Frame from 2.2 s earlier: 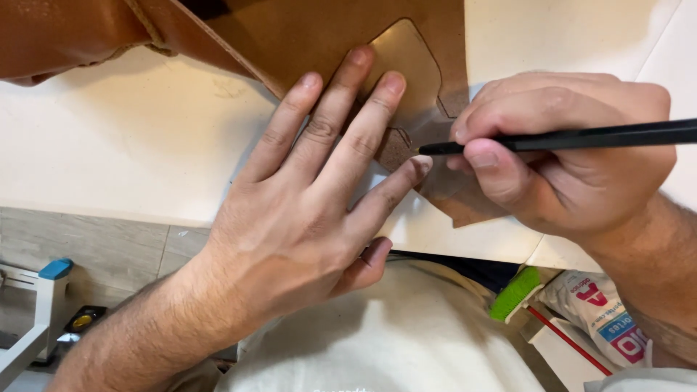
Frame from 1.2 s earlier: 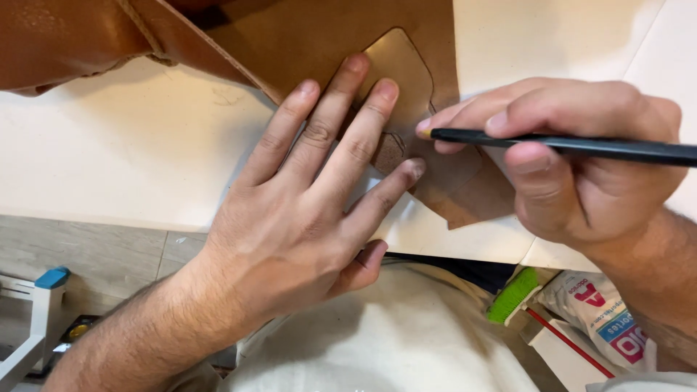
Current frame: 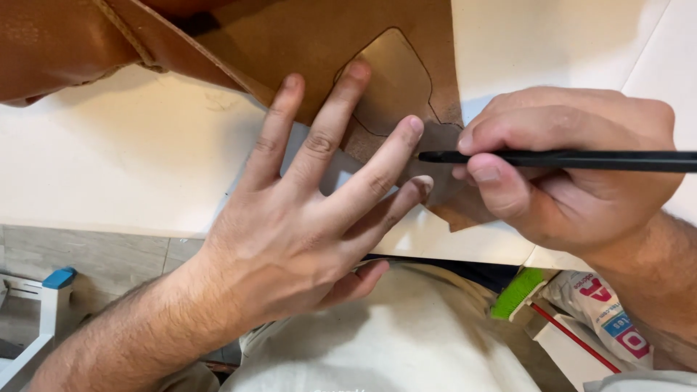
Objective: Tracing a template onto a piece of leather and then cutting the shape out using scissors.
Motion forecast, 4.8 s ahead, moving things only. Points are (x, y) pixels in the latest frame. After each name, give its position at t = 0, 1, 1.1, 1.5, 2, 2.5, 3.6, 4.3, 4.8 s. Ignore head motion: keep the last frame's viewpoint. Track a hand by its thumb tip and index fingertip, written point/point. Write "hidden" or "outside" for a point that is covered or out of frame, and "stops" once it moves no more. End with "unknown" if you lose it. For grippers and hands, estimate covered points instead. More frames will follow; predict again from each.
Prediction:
black pen: (566, 159) (566, 180) hidden hidden hidden (555, 225) (595, 204) (582, 144) (681, 119)
left hand: (385, 246)/(420, 173) (384, 224)/(410, 172) (385, 238)/(425, 175) (388, 225)/(421, 166) (420, 172)/(413, 163) (429, 143)/(416, 136) (413, 152)/(401, 149) (414, 156)/(395, 145) (406, 161)/(384, 150)
right hand: (471, 154)/(479, 147) (451, 176)/(467, 181) (520, 161)/(522, 147) (582, 171)/(585, 150) (476, 219)/(495, 195) (445, 198)/(451, 182) (478, 191)/(492, 189) (505, 173)/(523, 160) (512, 137)/(537, 134)

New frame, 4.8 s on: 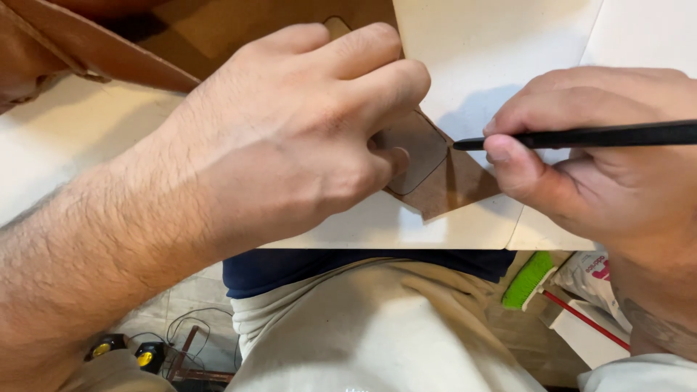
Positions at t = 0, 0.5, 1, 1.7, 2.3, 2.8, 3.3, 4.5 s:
black pen: hidden hidden (691, 139) (599, 162) stops
translucent plastic template: (412, 139) (412, 139) (412, 154) outside (468, 82) stops
red-handled scissors: hidden hidden outside outside (645, 234) (560, 279) (514, 348) (403, 354)
rolled brown leather hide: (93, 38) (93, 38) (93, 38) (93, 38) (93, 38) (93, 38) outside (156, 70)
left hand: (375, 171)/(353, 162) (375, 185)/(362, 172) (370, 166)/(379, 150) outside (286, 157)/(284, 126) (384, 210)/(367, 178) (304, 214)/(264, 183) (278, 254)/(234, 195)
right hand: (480, 139)/(502, 134) (472, 149)/(489, 151) (573, 167)/(608, 140) (622, 177)/(664, 161) unknown

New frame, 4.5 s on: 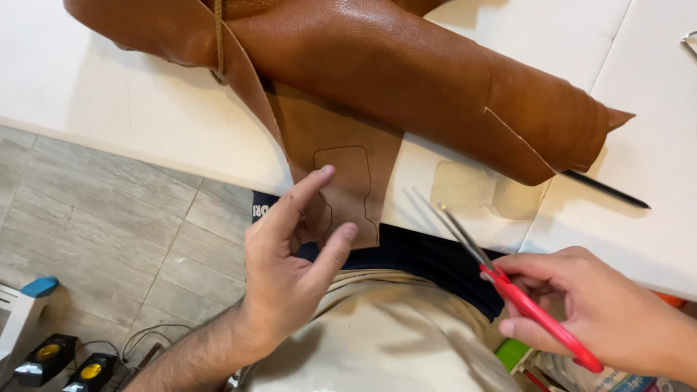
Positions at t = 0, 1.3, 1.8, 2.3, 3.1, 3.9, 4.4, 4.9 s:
translucent plastic template: (490, 191) outside (682, 135) (682, 135) (682, 135) (682, 135) (682, 135) hidden
red-handled scissors: (494, 274) outside (469, 256) (416, 167) (382, 134) (416, 166) (447, 183) (421, 163)
rolled brown leather hide: (338, 60) (341, 63) (315, 63) (323, 49) (308, 55) (294, 64) stops
left hand: (345, 230)/(327, 171) (355, 222)/(347, 170) (372, 234)/(365, 202) (388, 251)/(377, 216) (388, 257)/(381, 217) (386, 262)/(387, 226) (386, 265)/(397, 231) (387, 266)/(406, 236)
right hand: (500, 326)/(490, 286) (688, 211)/outside (510, 324)/(488, 297) (473, 293)/(457, 267) (482, 274)/(466, 255) (540, 264)/(512, 245) (578, 263)/(537, 229) (573, 251)/(538, 234)

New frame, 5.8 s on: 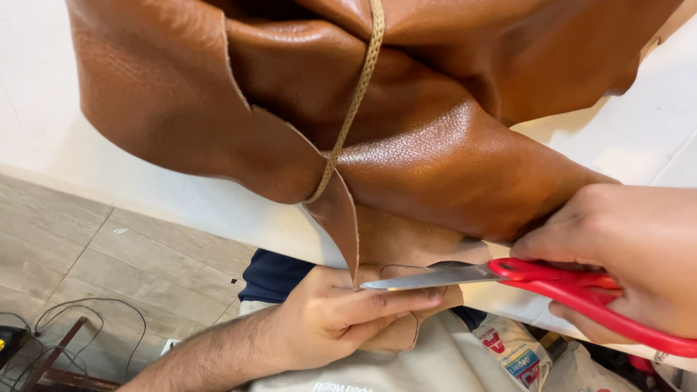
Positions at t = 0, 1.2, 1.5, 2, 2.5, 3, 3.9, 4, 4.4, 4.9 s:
red-handled scissors: (506, 270) (463, 254) (462, 254) (439, 247) (412, 238) (399, 228) (394, 212) (399, 157) (479, 126) (560, 224)
rolled brown leather hide: (392, 120) (339, 121) (325, 126) (378, 153) (379, 191) (408, 196) hidden (412, 169) (489, 103) hidden
leather piece with traced outline: hidden hidden hidden hidden hidden hidden (382, 287) (381, 286) (386, 291) (466, 334)
left hand: (396, 316)/(432, 300) (396, 310)/(427, 298) (394, 307)/(429, 296) (394, 301)/(428, 293) (391, 291)/(421, 281) (383, 276)/(417, 265) (375, 283)/(409, 278) (373, 289)/(407, 284) (381, 283)/(392, 209) (460, 315)/(536, 209)
right hand: (580, 313)/(543, 291) (542, 286)/(495, 260) (553, 288)/(499, 260) (507, 273)/(512, 272) (468, 282)/(493, 262) (434, 307)/(487, 250) (435, 250)/(452, 221) (441, 209)/(450, 177) (470, 201)/(469, 155) (499, 285)/(512, 224)

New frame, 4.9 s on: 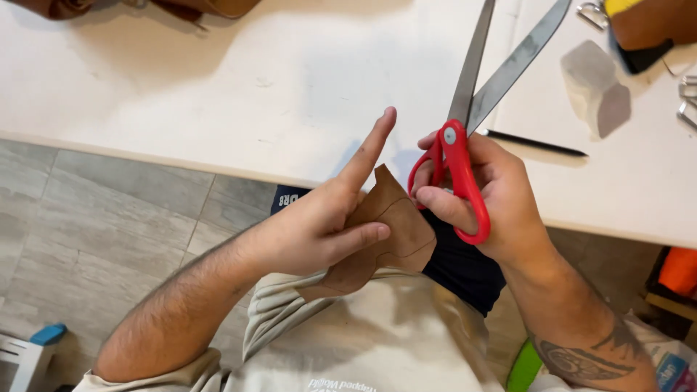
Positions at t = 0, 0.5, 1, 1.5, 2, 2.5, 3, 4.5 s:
red-handled scissors: (452, 136) (520, 174) (532, 176) (504, 201) (433, 247) (432, 256) stops
leather piece with traced outline: (381, 237) (423, 235) (425, 222) (389, 234) (380, 205) (375, 218) stops
left hand: (381, 229)/(386, 116) (287, 228)/(373, 134) (413, 339)/(424, 281) (426, 273)/(438, 226) (397, 216)/(385, 200) (400, 229)/(392, 226) (401, 231)/(392, 230) (405, 229)/(392, 222)
right hand: (421, 203)/(420, 152) (470, 227)/(479, 173) (471, 231)/(482, 176) (452, 257)/(466, 203) (416, 292)/(419, 274) (408, 291)/(415, 274) (405, 283)/(412, 273) (408, 279)/(416, 274)

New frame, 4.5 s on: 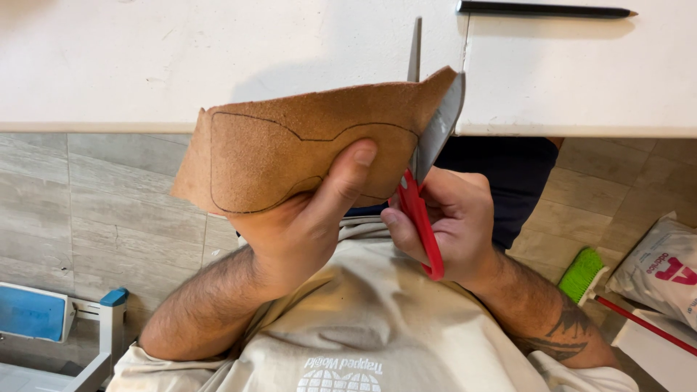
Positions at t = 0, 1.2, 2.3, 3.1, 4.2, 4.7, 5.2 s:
red-handled scissors: (411, 185) (402, 215) (389, 203) (393, 194) (391, 204) (393, 196) (393, 198)
leather piece with traced outline: (310, 147) (255, 121) (316, 95) (324, 106) (324, 101) (333, 104) (335, 109)
left hand: (358, 153)/(340, 147) (328, 171)/(305, 146) (370, 131)/(301, 26) (379, 151)/(331, 46) (365, 147)/(309, 39) (367, 149)/(325, 49) (369, 151)/(330, 52)
right hand: (392, 216)/(400, 209) (395, 238)/(391, 215) (384, 243)/(373, 215) (388, 230)/(383, 205) (386, 241)/(380, 215) (390, 239)/(375, 205) (383, 235)/(378, 205)

